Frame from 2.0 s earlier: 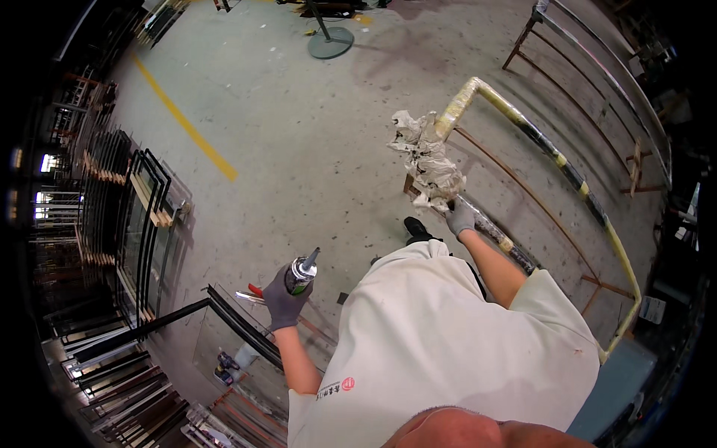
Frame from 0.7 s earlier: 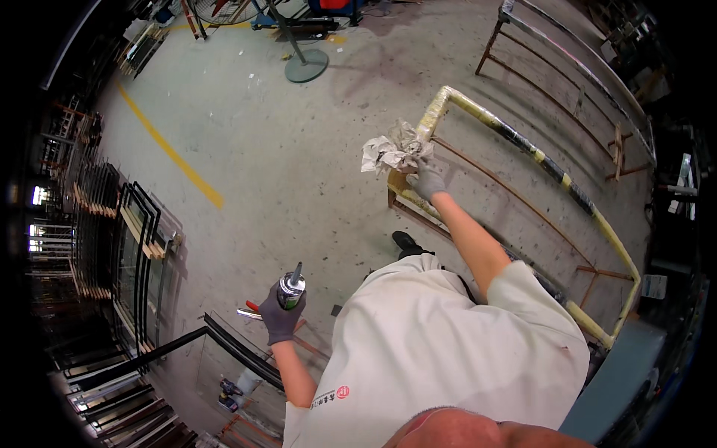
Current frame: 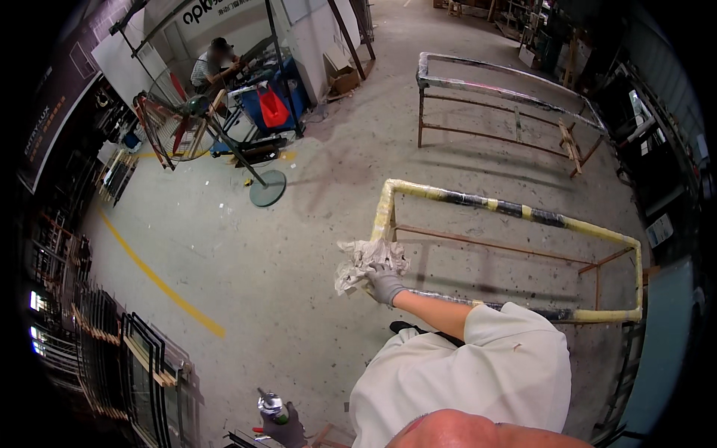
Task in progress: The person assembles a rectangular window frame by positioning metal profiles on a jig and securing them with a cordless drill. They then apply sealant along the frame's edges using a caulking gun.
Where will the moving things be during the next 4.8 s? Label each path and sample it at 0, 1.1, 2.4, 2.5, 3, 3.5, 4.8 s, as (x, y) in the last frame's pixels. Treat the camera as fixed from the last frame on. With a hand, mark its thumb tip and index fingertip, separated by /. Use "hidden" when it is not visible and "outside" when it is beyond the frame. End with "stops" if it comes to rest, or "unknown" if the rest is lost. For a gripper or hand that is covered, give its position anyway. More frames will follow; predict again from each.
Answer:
caulking gun with white and green sealant tube: (272, 408) (278, 426) outside outside outside outside (609, 445)
crumpled white rag: (367, 263) (319, 253) hidden hidden hidden hidden hidden
left hand: (289, 404)/(260, 406) outside outside outside outside outside (620, 426)/(615, 439)
right hand: (369, 286)/(367, 276) (284, 311)/(255, 319) outside outside outside outside outside/(604, 446)

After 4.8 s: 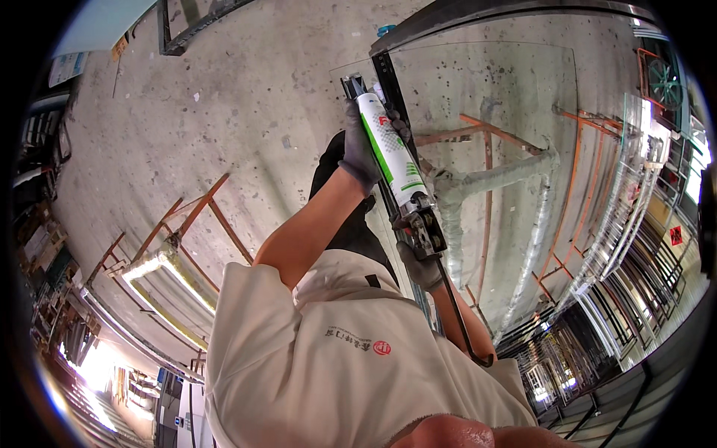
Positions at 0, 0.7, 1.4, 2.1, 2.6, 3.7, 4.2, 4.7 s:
caulking gun with white and green sealant tube: (403, 179) (405, 171) (406, 166) (406, 166) (408, 172) (414, 195) (415, 208) (416, 224)
left hand: (345, 98)/(391, 113) (345, 94)/(391, 103) (348, 90)/(388, 100) (347, 89)/(387, 99) (350, 96)/(391, 105) (359, 118)/(399, 129) (363, 134)/(400, 144) (368, 149)/(405, 161)
right hand: (402, 243)/(401, 223) (405, 242)/(400, 221) (406, 239)/(399, 219) (404, 240)/(400, 219) (408, 242)/(404, 228) (410, 253)/(409, 246) (414, 264)/(410, 256) (412, 273)/(409, 266)

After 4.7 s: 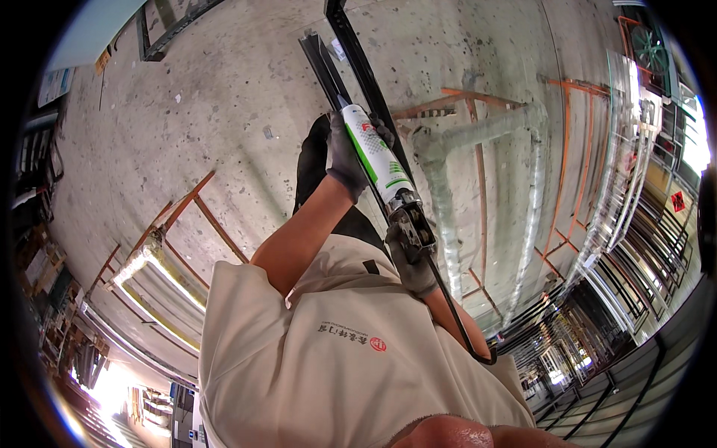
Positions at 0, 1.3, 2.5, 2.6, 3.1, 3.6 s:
caulking gun with white and green sealant tube: (392, 181) (405, 226) (414, 256) (415, 258) (422, 266) (425, 272)
left hand: (335, 111)/(373, 116) (356, 157)/(390, 170) (371, 197)/(404, 206) (373, 199)/(405, 209) (382, 213)/(411, 223) (393, 227)/(418, 235)
right hand: (395, 237)/(391, 230) (405, 275)/(405, 275) (413, 302)/(415, 302) (413, 303)/(415, 303) (419, 308)/(421, 310) (422, 309)/(423, 311)

